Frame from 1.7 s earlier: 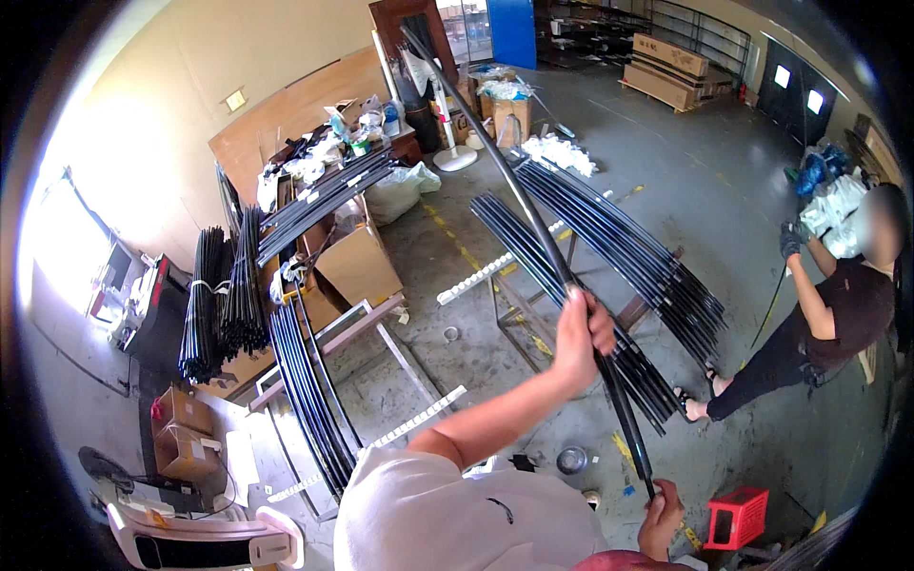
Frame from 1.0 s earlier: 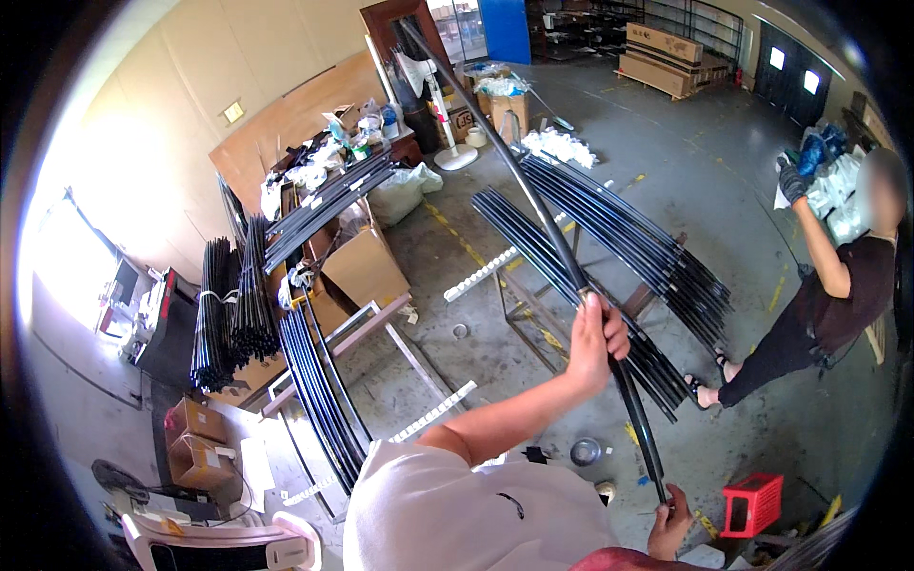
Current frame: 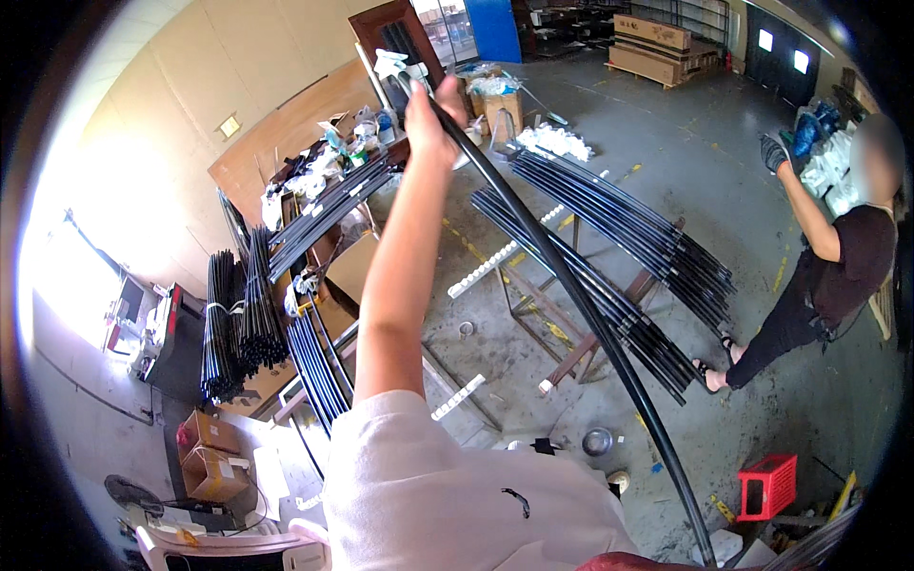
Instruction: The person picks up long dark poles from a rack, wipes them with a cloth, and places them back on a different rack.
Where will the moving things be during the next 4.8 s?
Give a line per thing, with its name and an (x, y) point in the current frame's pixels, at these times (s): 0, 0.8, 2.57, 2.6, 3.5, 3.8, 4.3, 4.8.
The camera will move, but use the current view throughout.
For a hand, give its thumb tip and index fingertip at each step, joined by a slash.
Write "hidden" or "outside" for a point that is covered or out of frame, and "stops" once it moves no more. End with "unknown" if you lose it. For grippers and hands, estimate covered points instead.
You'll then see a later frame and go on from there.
long dark pole: (557, 264) (496, 265) (544, 317) (547, 316) (588, 267) (523, 188) (340, 302) (393, 403)
thin black cleaning rod: hidden (372, 68) (706, 549) (703, 545) (675, 473) (632, 433) (684, 442) (695, 427)
light blue cloth: (390, 63) (355, 51) (498, 365) (517, 357) (602, 383) (555, 308) hidden hidden
left hand: (416, 84)/(439, 84) (334, 48)/(340, 40) (529, 350)/(544, 329) (544, 377)/(561, 352) (622, 334)/(624, 321) (560, 241)/(561, 233) (415, 399)/(405, 397) (471, 523)/(458, 524)
right hand: outside outside (667, 509)/(680, 508) (657, 498)/(671, 499) (637, 432)/(647, 426) (649, 461)/(650, 460) (672, 448)/(666, 465) (678, 442)/(677, 460)

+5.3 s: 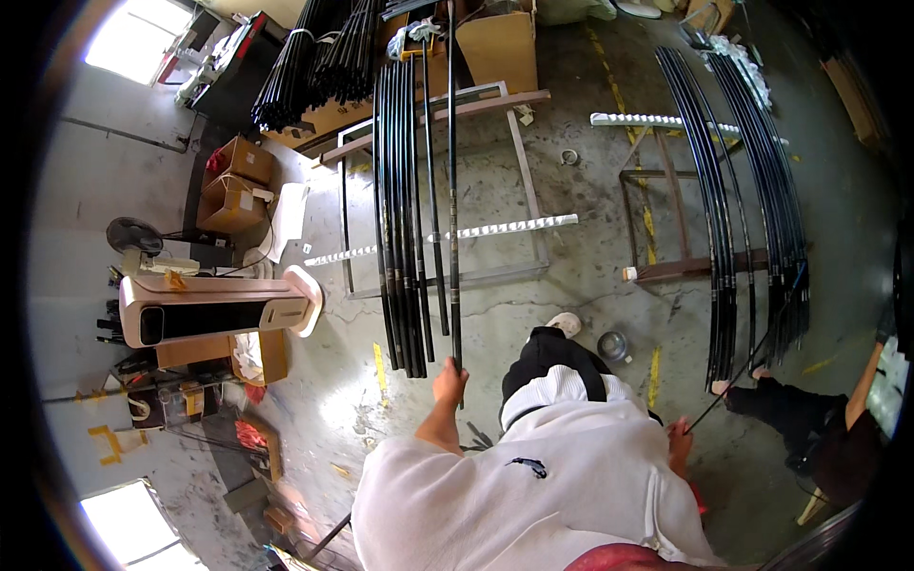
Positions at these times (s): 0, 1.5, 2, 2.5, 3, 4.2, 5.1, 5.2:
long dark pole: (454, 207) (424, 181) hidden hidden hidden hidden hidden hidden
thin black cleaning rod: (707, 411) (663, 422) (645, 441) (651, 452) (703, 388) (737, 431) (770, 444) (770, 445)
light blue cloth: hidden hidden (614, 302) (677, 374) (701, 364) (713, 432) (747, 445) (748, 444)
left hand: (463, 370)/(453, 365) (451, 296)/(446, 294) (636, 295)/(641, 289) (690, 367)/(698, 363) (698, 370)/(704, 362) (707, 431)/(713, 420) (755, 419)/(750, 412) (761, 417)/(754, 412)
right hand: (683, 415)/(671, 430) (643, 424)/(633, 433) (661, 371)/(659, 371) (681, 375)/(688, 374) (694, 388)/(701, 387) (725, 437)/(726, 437) (757, 448)/(760, 445) (758, 448)/(760, 444)

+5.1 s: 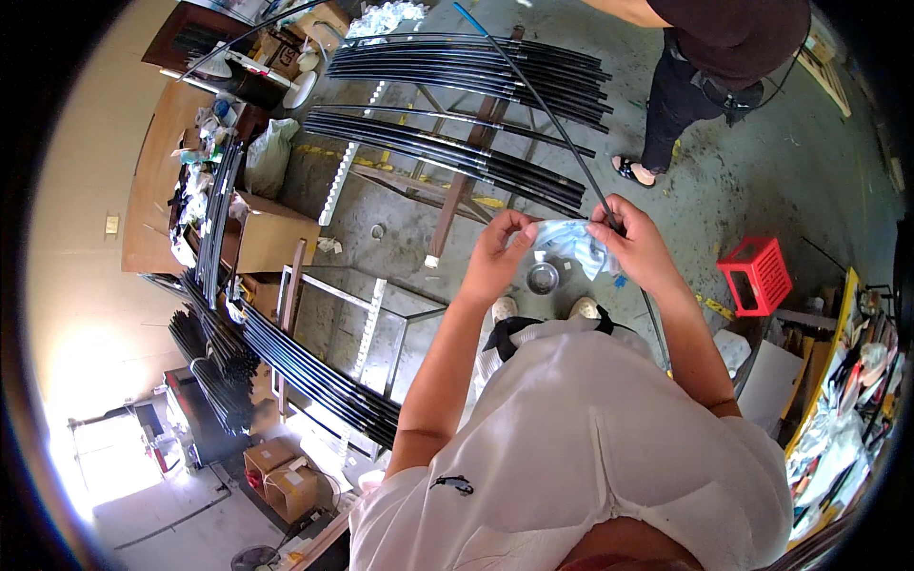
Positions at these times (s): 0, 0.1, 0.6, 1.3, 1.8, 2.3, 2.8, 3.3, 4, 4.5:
thin black cleaning rod: (603, 203) (602, 203) (587, 246) (561, 258) (593, 276) (584, 295) (595, 296) (596, 302) (596, 298) (593, 294)
light blue cloth: (574, 244) (571, 244) (440, 212) (444, 149) (490, 167) (550, 260) (557, 268) (554, 268) (565, 263) (552, 256)
left hand: (534, 229)/(530, 230) (532, 222)/(526, 227) (416, 180)/(411, 181) (459, 176)/(440, 165) (456, 232)/(428, 196) (512, 189)/(525, 191) (543, 225)/(556, 226) (553, 242)/(565, 242) (576, 258)/(587, 249) (587, 269)/(590, 254)
right hand: (590, 228)/(596, 219) (590, 227)/(594, 218) (592, 261)/(587, 278) (571, 277)/(571, 296) (600, 299)/(602, 313) (589, 309)/(588, 300) (593, 310)/(590, 287) (592, 315)/(600, 263) (584, 317)/(592, 264) (579, 303)/(580, 266)

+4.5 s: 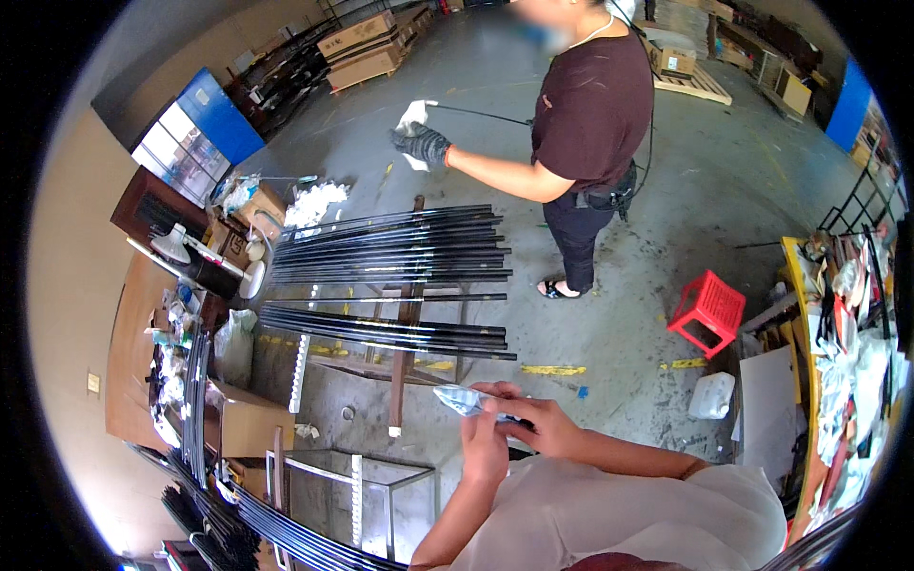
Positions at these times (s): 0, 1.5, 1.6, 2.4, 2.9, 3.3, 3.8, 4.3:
thin black cleaning rod: (511, 418) (561, 337) (568, 325) (613, 419) (518, 449) (434, 464) (340, 470) hidden
light blue cloth: (464, 400) (533, 318) (544, 310) (570, 333) (418, 426) (364, 448) (329, 468) (315, 461)
long dark pole: (383, 344) (383, 344) (383, 344) (373, 360) (219, 392) (209, 387) (186, 359) (185, 370)
left hand: (492, 401)/(495, 388) (507, 391)/(508, 391) (509, 381)/(509, 381) (493, 374)/(493, 373) (314, 416)/(316, 407) (267, 415)/(267, 409) (240, 415)/(241, 408) (252, 420)/(248, 408)
right hand: (504, 429)/(490, 400) (558, 346)/(548, 315) (567, 341)/(560, 310) (584, 359)/(580, 344) (456, 440)/(434, 417) (400, 469)/(379, 448) (357, 483)/(336, 463) (338, 472)/(317, 450)

